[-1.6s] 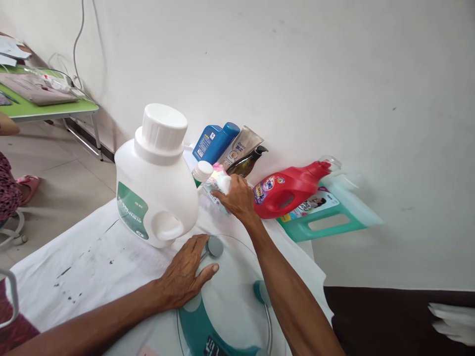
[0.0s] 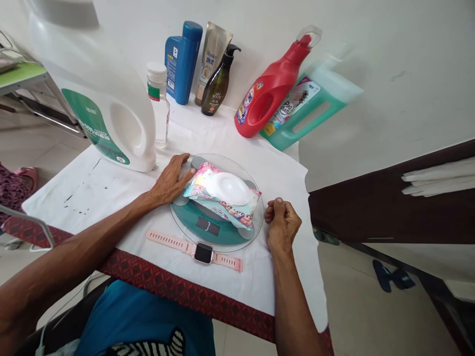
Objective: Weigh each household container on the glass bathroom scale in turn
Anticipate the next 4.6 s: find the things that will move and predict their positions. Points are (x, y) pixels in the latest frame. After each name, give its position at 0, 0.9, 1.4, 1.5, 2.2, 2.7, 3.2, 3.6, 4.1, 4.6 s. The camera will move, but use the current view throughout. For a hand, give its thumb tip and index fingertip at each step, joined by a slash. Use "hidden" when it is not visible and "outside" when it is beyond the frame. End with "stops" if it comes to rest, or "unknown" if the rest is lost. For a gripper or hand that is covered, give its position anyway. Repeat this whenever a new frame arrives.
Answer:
pack of wet wipes: (223, 196) (223, 196) (220, 193) (218, 193) (282, 149) (271, 141) stops
clear bottle with white cap: (158, 107) (158, 107) (158, 107) (158, 107) (158, 107) (158, 107) (164, 93) (227, 109) (250, 170) (263, 176)
right hand: (278, 197)/(268, 206) (287, 200)/(273, 199) (216, 218)/(242, 175) (215, 212)/(236, 175) (275, 152)/(296, 149) (248, 129)/(277, 114) (137, 97)/(151, 103) (205, 98)/(219, 96) (230, 161)/(241, 157) (298, 194)/(282, 194)

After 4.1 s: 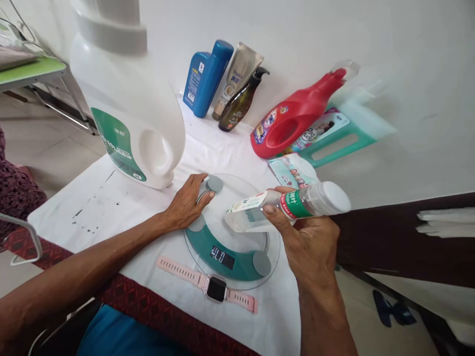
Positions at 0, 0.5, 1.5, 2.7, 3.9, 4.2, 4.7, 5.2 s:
clear bottle with white cap: (278, 209) (283, 208) (283, 208) (283, 144) (298, 131) stops
large white jug with green label: (128, 104) (128, 104) (128, 104) (128, 104) (174, 59) (341, 165) (327, 187) (341, 184)
right hand: (262, 201)/(270, 192) (326, 237)/(303, 230) (315, 237)/(298, 228) (261, 147)/(282, 149) (144, 76)/(175, 101) (330, 193)/(371, 247) (338, 220)/(337, 260) unknown

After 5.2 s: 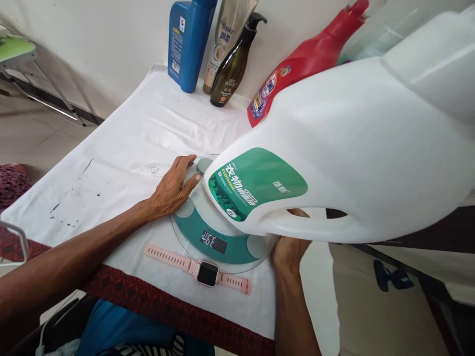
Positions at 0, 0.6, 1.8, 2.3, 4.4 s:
large white jug with green label: (349, 153) (349, 153) (316, 157) (372, 107) (354, 116)
dark olive pump bottle: (233, 67) (233, 67) (233, 67) (233, 67) (273, 164)

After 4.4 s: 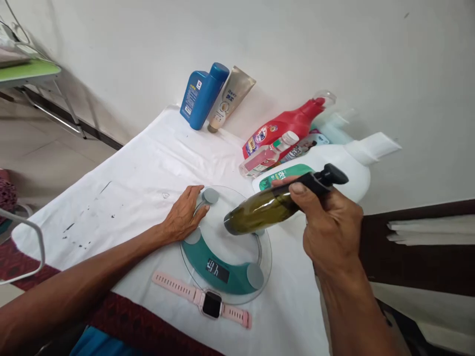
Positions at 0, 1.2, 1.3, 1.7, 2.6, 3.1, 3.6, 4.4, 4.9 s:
dark olive pump bottle: (275, 206) (275, 219) (275, 219) (275, 219) (386, 255) (315, 224) (319, 224) (372, 217) (372, 217)
beige conditioner tube: (231, 98) (231, 98) (231, 98) (231, 98) (231, 98) (231, 98) (231, 98) (234, 103) (292, 192)
right hand: (290, 182)/(280, 181) (299, 246)/(277, 241) (298, 245)/(277, 241) (299, 247)/(283, 241) (341, 237)/(376, 237) (304, 213)/(332, 220) (304, 207)/(354, 199) (239, 94)/(240, 100) (296, 190)/(305, 188)

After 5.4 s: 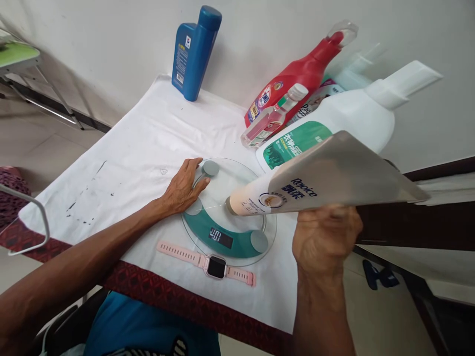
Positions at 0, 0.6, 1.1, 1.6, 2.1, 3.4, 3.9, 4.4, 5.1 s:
beige conditioner tube: (315, 183) (323, 175) (323, 175) (323, 175) (311, 183) (303, 120) stops
blue plastic bottle: (194, 55) (194, 55) (194, 55) (194, 55) (194, 55) (194, 55) (191, 60) (229, 73) (297, 188)
left hand: (208, 178)/(204, 161) (210, 178)/(207, 161) (212, 177)/(208, 161) (212, 176)/(206, 160) (209, 176)/(206, 161) (207, 176)/(207, 161) (206, 183)/(199, 152) (206, 177)/(205, 159) (205, 176)/(204, 162)
right hand: (331, 198)/(303, 184) (308, 218)/(281, 208) (305, 219)/(281, 211) (300, 219)/(292, 207) (302, 187)/(300, 185) (237, 84)/(258, 69) (186, 52)/(202, 48) (225, 60)/(239, 62) (287, 194)/(299, 181)

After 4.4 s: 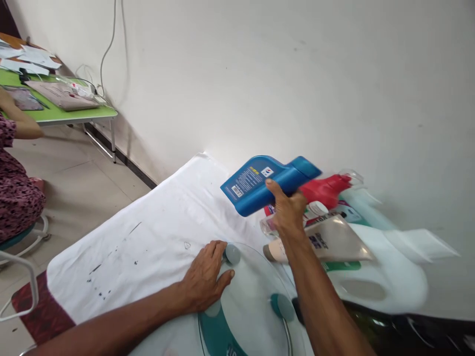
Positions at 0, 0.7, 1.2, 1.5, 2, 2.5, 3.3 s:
blue plastic bottle: (266, 184) (341, 341) (354, 350) (356, 342) (356, 342) (325, 330) outside
left hand: (230, 270)/(231, 247) (230, 268)/(229, 249) (236, 272)/(231, 249) (239, 271)/(229, 247) (242, 277)/(232, 250) (239, 273)/(229, 248) (236, 278)/(229, 250)
right hand: (266, 180)/(274, 179) (334, 352)/(341, 330) outside/(341, 338) outside/(332, 339) outside/(312, 330) (317, 355)/(353, 326) outside

